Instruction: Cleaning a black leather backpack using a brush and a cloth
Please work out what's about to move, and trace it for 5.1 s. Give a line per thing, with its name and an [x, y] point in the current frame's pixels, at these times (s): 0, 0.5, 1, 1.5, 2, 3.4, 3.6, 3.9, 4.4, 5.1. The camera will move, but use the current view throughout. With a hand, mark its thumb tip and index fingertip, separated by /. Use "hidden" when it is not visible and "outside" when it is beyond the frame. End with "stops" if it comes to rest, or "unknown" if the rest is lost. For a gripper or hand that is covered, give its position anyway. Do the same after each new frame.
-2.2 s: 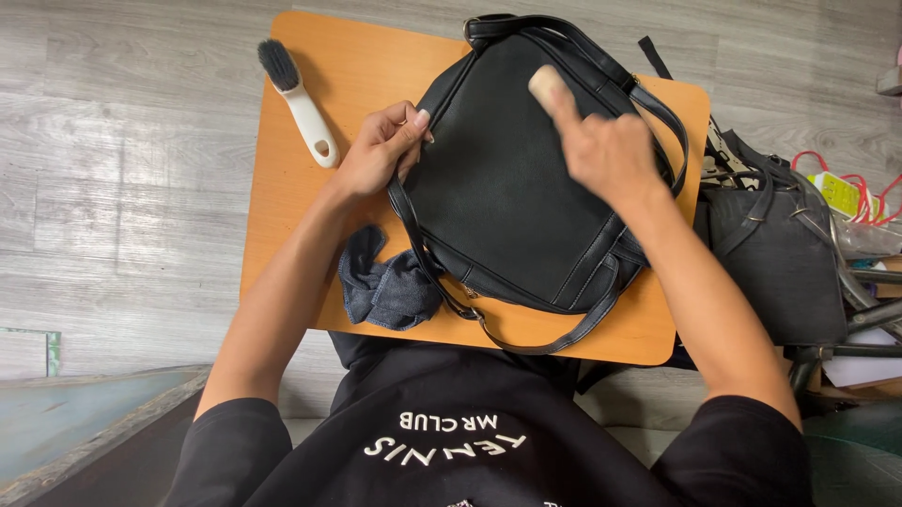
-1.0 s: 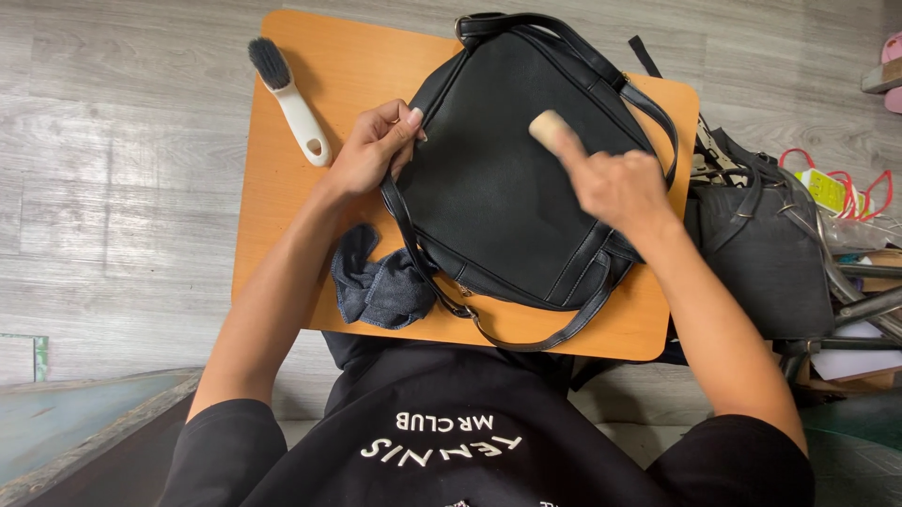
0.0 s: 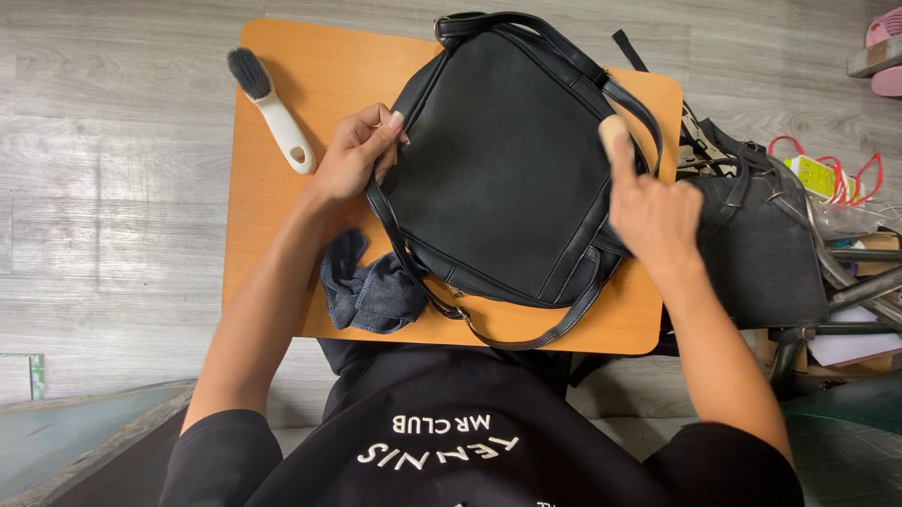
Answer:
small wooden brush: [622, 156] [606, 201] [632, 183] [586, 241] [578, 265] [403, 203] [391, 221] [420, 221] [459, 204] [430, 156]
left hand: [395, 116]/[402, 136] [397, 115]/[406, 134] [400, 115]/[403, 140] [403, 116]/[404, 140] [404, 117]/[406, 139] [365, 98]/[379, 124] [366, 95]/[378, 123] [369, 99]/[381, 125] stops
right hand: [626, 178]/[620, 137] [612, 215]/[597, 170] [638, 201]/[629, 166] [602, 258]/[581, 228] [597, 276]/[570, 247] [414, 221]/[397, 192] [411, 235]/[392, 209] [432, 229]/[402, 197] [461, 225]/[452, 180] [443, 171]/[420, 135]

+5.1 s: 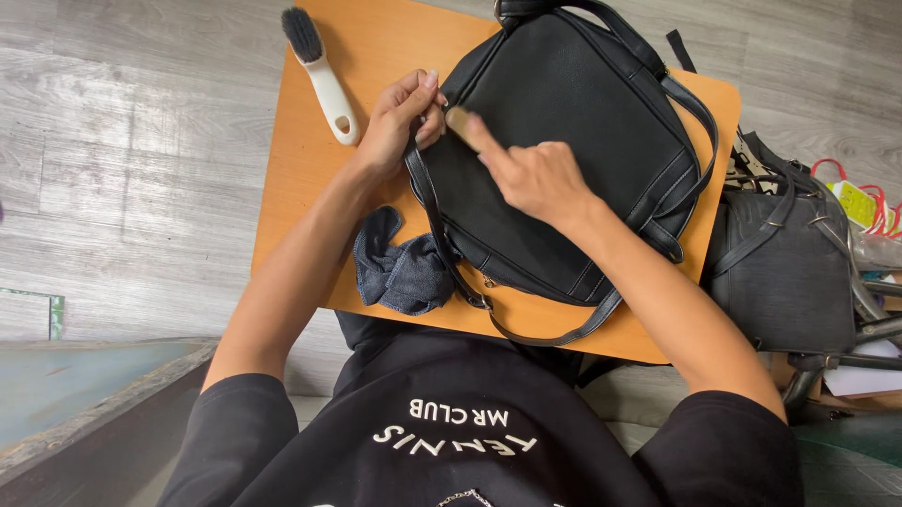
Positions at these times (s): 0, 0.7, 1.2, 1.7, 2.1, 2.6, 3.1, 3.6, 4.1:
small wooden brush: [479, 139] [488, 118] [519, 78] [516, 108] [516, 149] [503, 169] [554, 126] [523, 152] [490, 190]
left hand: [434, 77]/[438, 103] [432, 73]/[436, 104] [434, 76]/[438, 106] [444, 76]/[443, 100] [457, 82]/[446, 100] stops
right hand: [489, 157]/[473, 116] [499, 138]/[484, 92] [523, 94]/[505, 46] [516, 131]/[508, 78] [518, 168]/[504, 125] [511, 182]/[494, 155] [553, 142]/[554, 97] [526, 170]/[517, 127] [503, 200]/[479, 180]

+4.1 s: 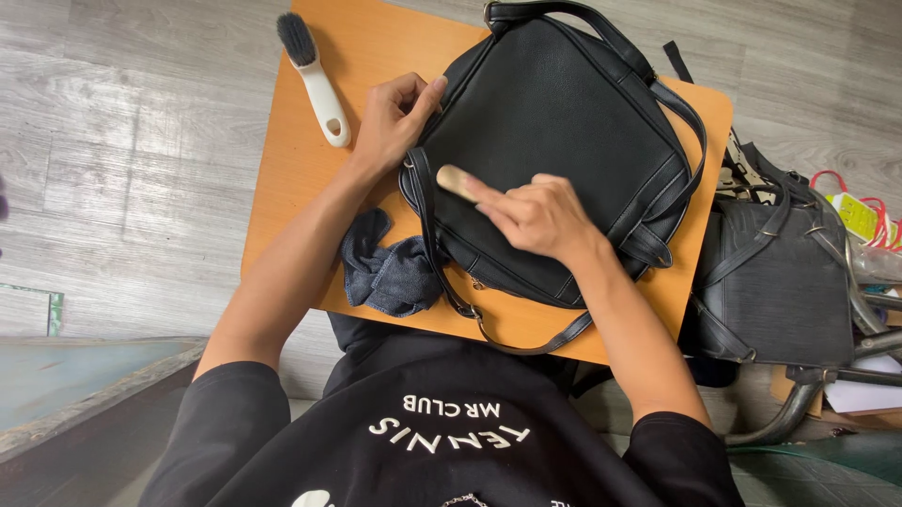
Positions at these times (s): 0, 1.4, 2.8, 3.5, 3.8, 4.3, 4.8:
small wooden brush: [475, 190] [530, 138] [508, 153] [485, 172] [481, 175] [506, 149] [548, 124]
right hand: [489, 200]/[464, 180] [531, 154]/[528, 110] [515, 169]/[500, 127] [493, 184]/[474, 152] [492, 192]/[473, 160] [514, 164]/[503, 124] [549, 147]/[550, 99]

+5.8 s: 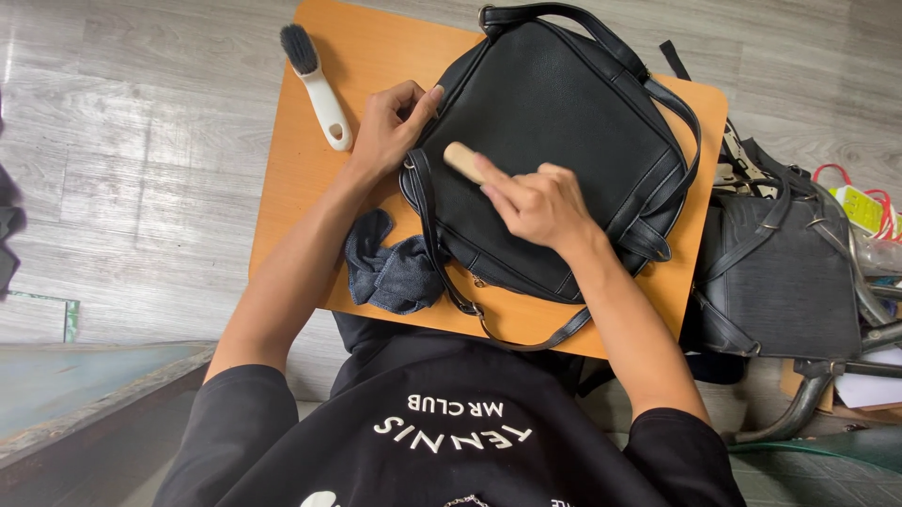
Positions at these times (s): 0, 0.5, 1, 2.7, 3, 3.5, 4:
small wooden brush: [479, 172] [563, 113] [515, 138] [539, 129] [539, 129] [541, 133] [514, 147]
right hand: [491, 185]/[476, 156] [559, 134]/[568, 90] [518, 160]/[514, 115] [785, 463]/[760, 439] [747, 237]/[732, 231] [545, 143]/[557, 143] [513, 170]/[513, 138]

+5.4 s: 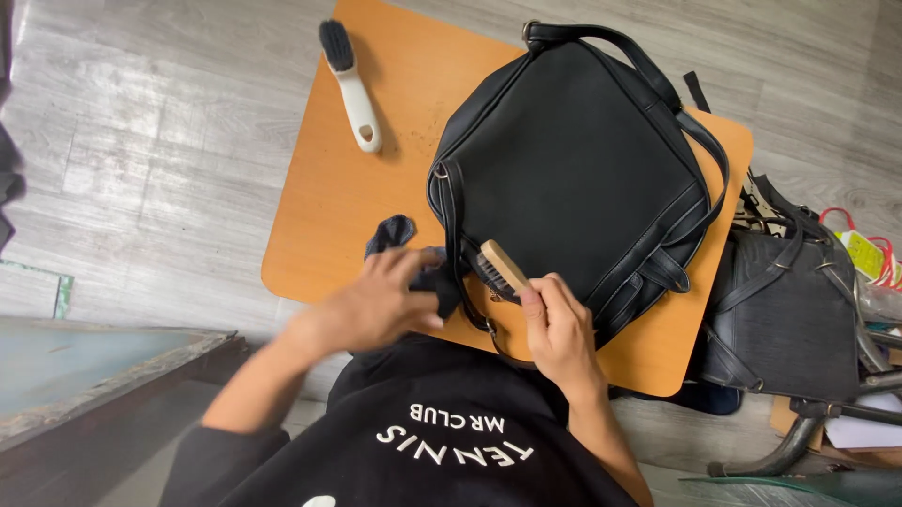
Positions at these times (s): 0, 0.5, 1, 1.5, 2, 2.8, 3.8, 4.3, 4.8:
small wooden brush: [516, 282] [411, 277] [395, 266] stops
dark blue-grey cloth: [414, 270] [200, 242] [539, 268] [567, 167] [552, 78] [530, 90] [585, 109] [586, 137] [573, 145]
left hand: [442, 315]/[427, 299] [243, 269]/[249, 271] [526, 343]/[513, 320] [485, 201]/[473, 194] [446, 173]/[437, 168] [446, 184]/[435, 175] [451, 185]/[442, 179] stops
right hand: [524, 290]/[521, 296] [414, 284]/[418, 274] [565, 337]/[553, 235] [540, 192]/[572, 117] [571, 114]/[551, 86] [555, 103]/[529, 94] [597, 144]/[577, 126] [593, 180]/[567, 160] [595, 196]/[561, 174]

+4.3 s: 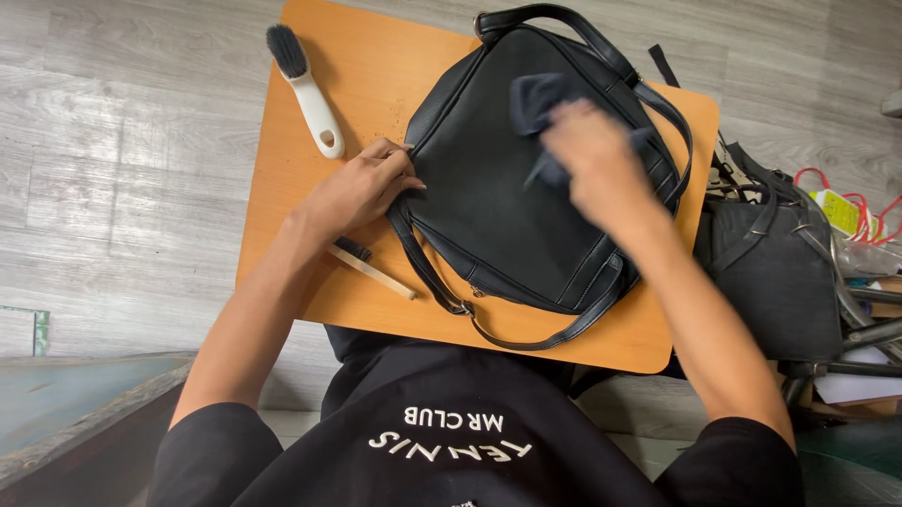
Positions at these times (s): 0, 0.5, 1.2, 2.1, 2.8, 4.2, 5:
dark blue-grey cloth: [552, 118] [540, 128] [450, 229] [554, 218] [525, 129] [590, 129] [457, 214]
left hand: [419, 181]/[406, 177] [419, 175]/[406, 176] [416, 168]/[399, 176] [416, 163]/[402, 173] [417, 167]/[396, 173] [416, 164]/[402, 174] [412, 156]/[404, 175]
right hand: [563, 161]/[536, 143] [567, 178]/[530, 158] [506, 251]/[451, 241] [611, 216]/[567, 214] [535, 165]/[500, 147] [635, 157]/[598, 139] [511, 239]/[451, 228]

